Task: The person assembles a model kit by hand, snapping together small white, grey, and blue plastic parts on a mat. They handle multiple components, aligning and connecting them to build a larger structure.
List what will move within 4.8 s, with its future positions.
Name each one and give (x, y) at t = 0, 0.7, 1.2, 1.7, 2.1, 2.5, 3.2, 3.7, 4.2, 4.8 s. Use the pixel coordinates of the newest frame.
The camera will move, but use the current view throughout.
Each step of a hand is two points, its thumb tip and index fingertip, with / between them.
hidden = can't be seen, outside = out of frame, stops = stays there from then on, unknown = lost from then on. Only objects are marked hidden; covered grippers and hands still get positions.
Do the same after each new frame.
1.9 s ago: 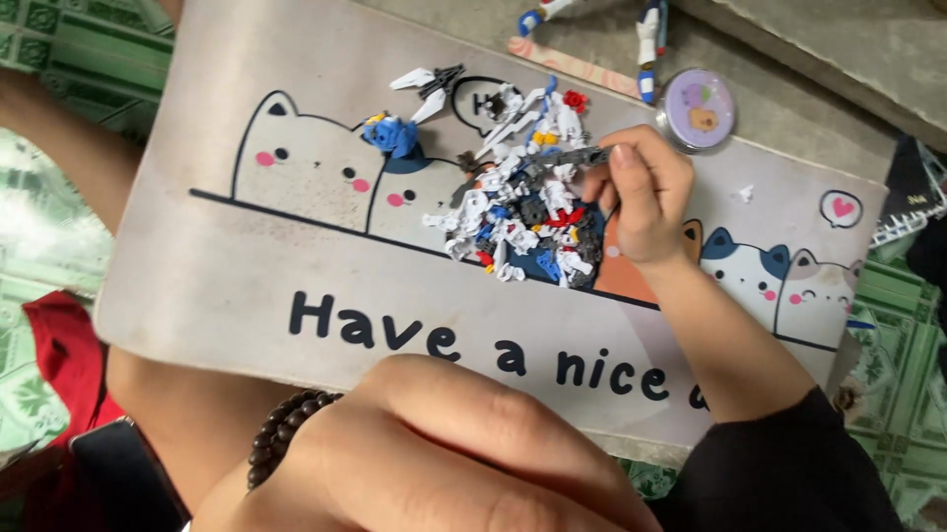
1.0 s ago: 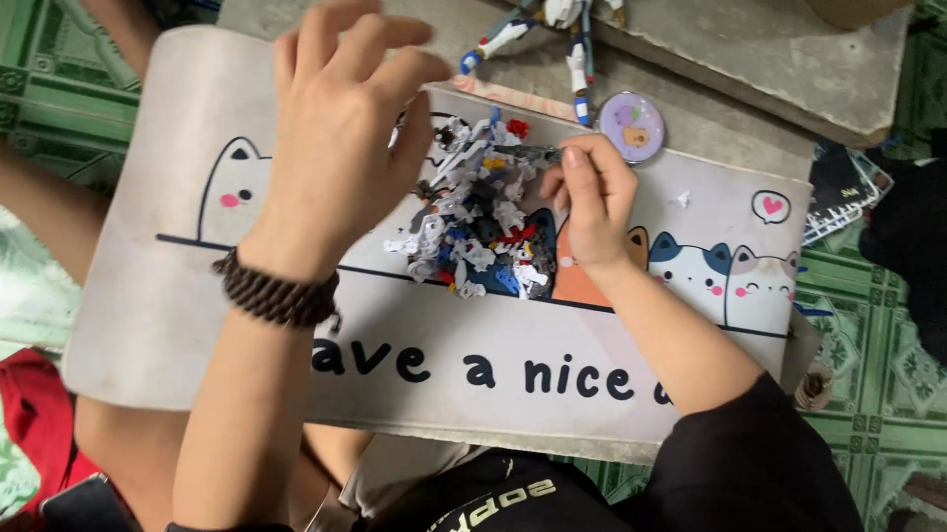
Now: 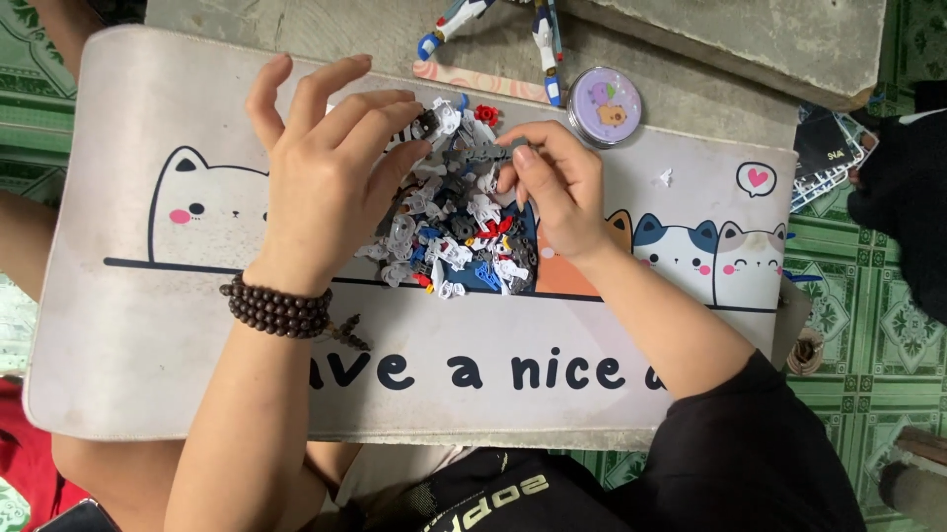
long grey model frame part with yellow joint: (496, 149) (506, 122) (506, 133) (498, 144) (494, 116) (483, 130) (498, 146) (488, 153) (488, 161) (496, 156)
small white armor piece: (416, 129) (456, 167) (485, 194) (457, 155) (455, 141) (484, 159) (489, 164) stops
left hand: (424, 136)/(420, 109) (468, 223)/(482, 205) (474, 198)/(478, 186) (434, 145)/(442, 132) (434, 145)/(451, 121) (462, 165)/(473, 146) (491, 194)/(462, 94) (483, 186)/(444, 75) (481, 186)/(457, 79) (483, 193)/(463, 90)
right hand: (519, 156)/(501, 141) (539, 131)/(526, 108) (534, 141)/(517, 117) (529, 159)/(510, 130) (504, 177)/(518, 135) (494, 190)/(514, 145) (499, 180)/(523, 154) (495, 179)/(511, 157) (499, 181)/(509, 157) (496, 184)/(515, 165)

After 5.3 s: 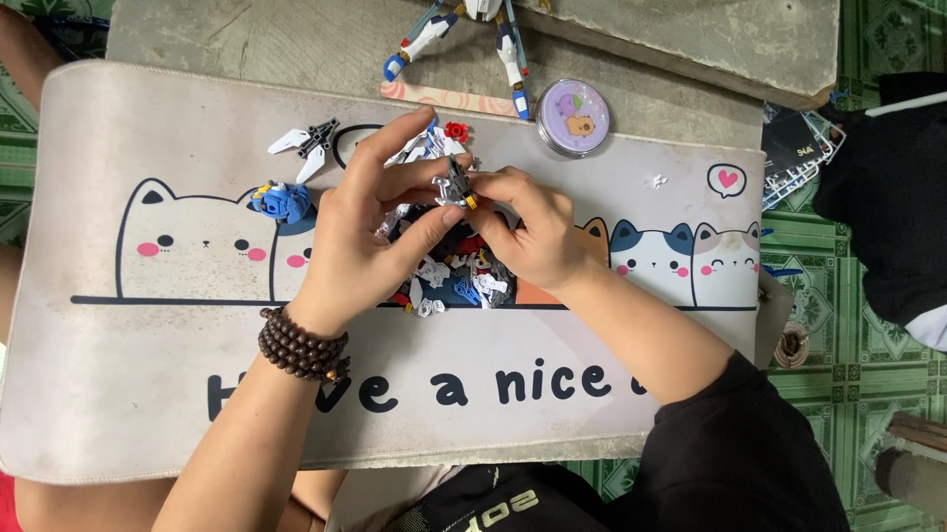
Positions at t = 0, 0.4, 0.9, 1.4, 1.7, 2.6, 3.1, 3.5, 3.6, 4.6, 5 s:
long grey model frame part with yellow joint: (460, 183) (460, 184) (454, 198) (454, 193) (448, 192) (463, 217) (466, 224) (462, 229) (457, 236) (467, 188) (468, 188)
small white armor piece: (447, 191) (450, 194) (445, 196) (444, 194) (440, 191) (455, 209) (456, 214) (450, 220) (445, 224) (456, 183) (434, 168)
left hand: (461, 218)/(427, 116) (463, 219)/(432, 126) (456, 221)/(435, 130) (462, 219)/(433, 132) (463, 217)/(434, 132) (447, 195)/(447, 139) (447, 201)/(457, 165) (445, 203)/(455, 184) (439, 198)/(453, 187) (438, 203)/(457, 201) (417, 191)/(425, 176)
right hand: (468, 206)/(479, 187) (463, 207)/(473, 185) (473, 198)/(467, 179) (474, 199)/(467, 176) (470, 201)/(464, 178) (461, 237)/(472, 228) (462, 246)/(476, 239) (457, 248)/(477, 231) (451, 268)/(468, 202) (481, 187)/(467, 176) (480, 183)/(466, 169)

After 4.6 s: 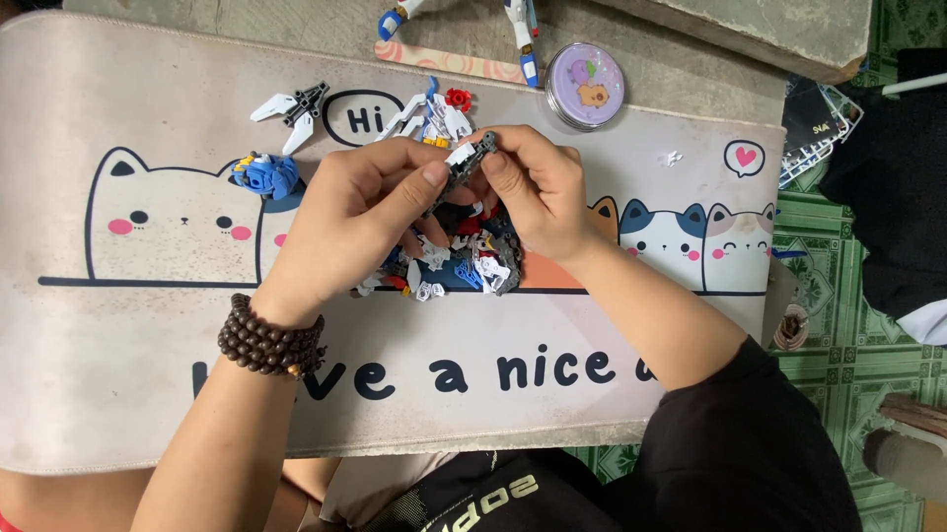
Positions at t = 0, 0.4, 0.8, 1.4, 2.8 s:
long grey model frame part with yellow joint: (471, 160) (471, 159) (470, 160) (475, 154) (447, 179)
small white armor piece: (459, 154) (435, 136) (437, 147) hidden hidden
left hand: (439, 176)/(459, 174) (416, 163)/(424, 145) (423, 165)/(434, 177) (429, 172)/(425, 169) (283, 138)/(310, 122)
right hand: (486, 159)/(471, 146) (485, 155)/(469, 138) (486, 154)/(474, 140) (486, 151)/(476, 132) (633, 122)/(648, 91)

